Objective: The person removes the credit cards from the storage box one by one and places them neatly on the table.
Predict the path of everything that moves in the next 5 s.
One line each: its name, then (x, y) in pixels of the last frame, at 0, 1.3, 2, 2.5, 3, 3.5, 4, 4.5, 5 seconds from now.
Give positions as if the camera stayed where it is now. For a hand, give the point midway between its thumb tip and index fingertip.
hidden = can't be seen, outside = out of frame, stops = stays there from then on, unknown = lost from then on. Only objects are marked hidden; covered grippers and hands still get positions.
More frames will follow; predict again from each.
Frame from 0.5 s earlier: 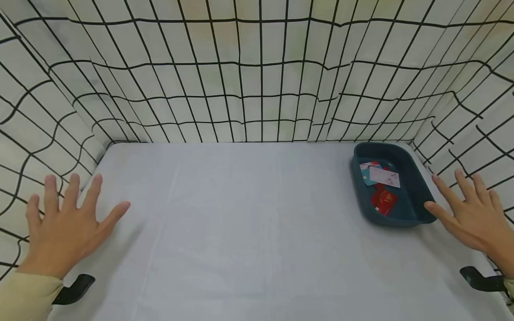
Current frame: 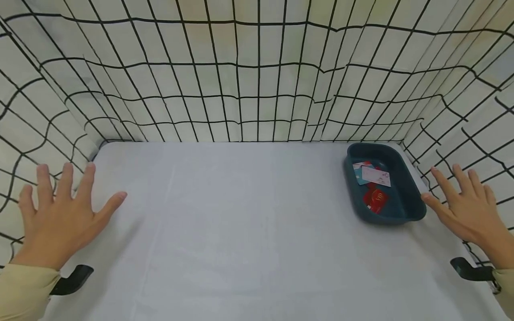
dark blue plastic storage box: (385, 183) (385, 183) (385, 183) (385, 183) (385, 183) (385, 183) (384, 183) (378, 185) (371, 188)
left hand: (98, 179) (167, 151) (210, 148) unknown
right hand: (418, 179) (419, 165) (405, 159) (397, 162) (393, 164) (394, 172) (394, 176) (391, 183) (386, 185)

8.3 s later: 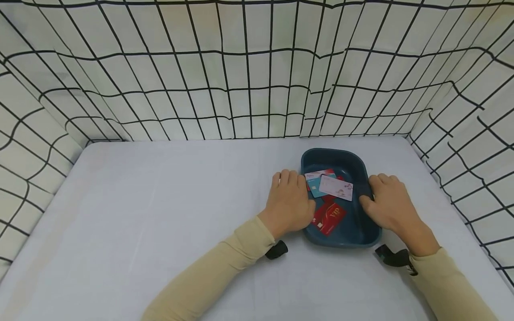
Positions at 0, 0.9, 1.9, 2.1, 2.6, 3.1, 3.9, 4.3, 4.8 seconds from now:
dark blue plastic storage box: (339, 197) (327, 201) (314, 204) (310, 205) (303, 209) (296, 213) (290, 216) stops
left hand: (294, 193) (281, 200) (267, 206) (263, 207) (254, 211) (247, 215) (243, 218) stops
right hand: (357, 195) (345, 196) (333, 199) (330, 200) (322, 200) (317, 205) (313, 208) stops

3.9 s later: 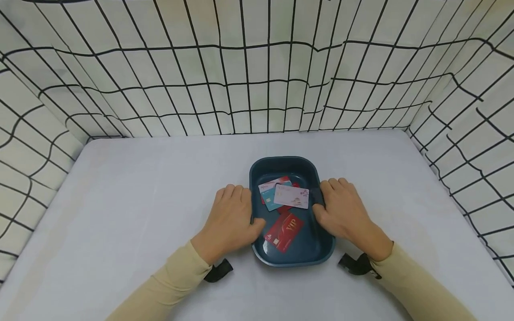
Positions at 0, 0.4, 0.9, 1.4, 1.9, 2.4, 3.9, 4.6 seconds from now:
left hand: (243, 212) (242, 212) (242, 212) (241, 207) (247, 193) (266, 175) (295, 176) (295, 191)

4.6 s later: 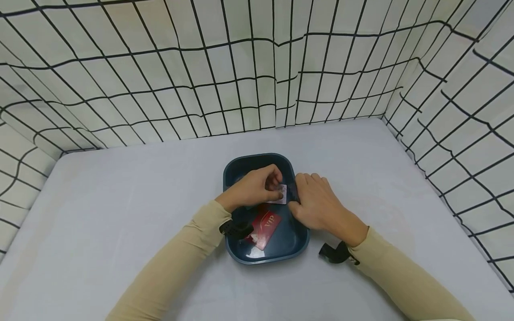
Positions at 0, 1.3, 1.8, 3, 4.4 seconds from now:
pale pink floral card: (271, 194) (273, 196) (272, 197) (270, 202) (266, 209)

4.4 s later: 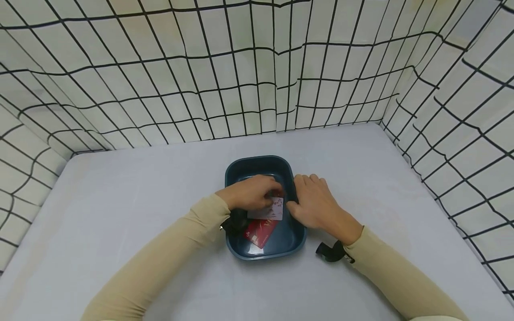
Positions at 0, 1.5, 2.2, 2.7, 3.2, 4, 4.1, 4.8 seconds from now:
pale pink floral card: (266, 209) (259, 210) (263, 202) (263, 198) (265, 194) (261, 189) (259, 188) (241, 186)
left hand: (268, 198) (256, 198) (254, 190) (251, 186) (249, 180) (242, 174) (241, 174) (220, 174)

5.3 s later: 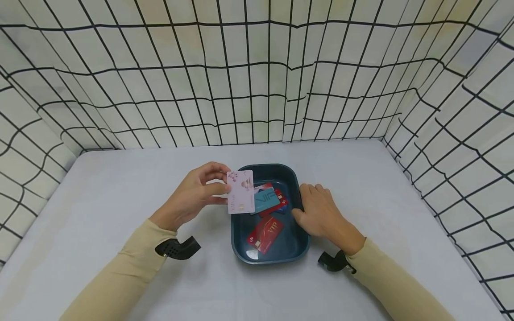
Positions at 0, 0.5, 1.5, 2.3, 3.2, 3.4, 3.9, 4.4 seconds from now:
pale pink floral card: (241, 192) (228, 189) (209, 181) (200, 182) (204, 191) (205, 191) (209, 195) (214, 197)
left hand: (221, 179) (208, 178) (189, 172) (182, 173) (186, 181) (188, 182) (193, 185) (198, 187)

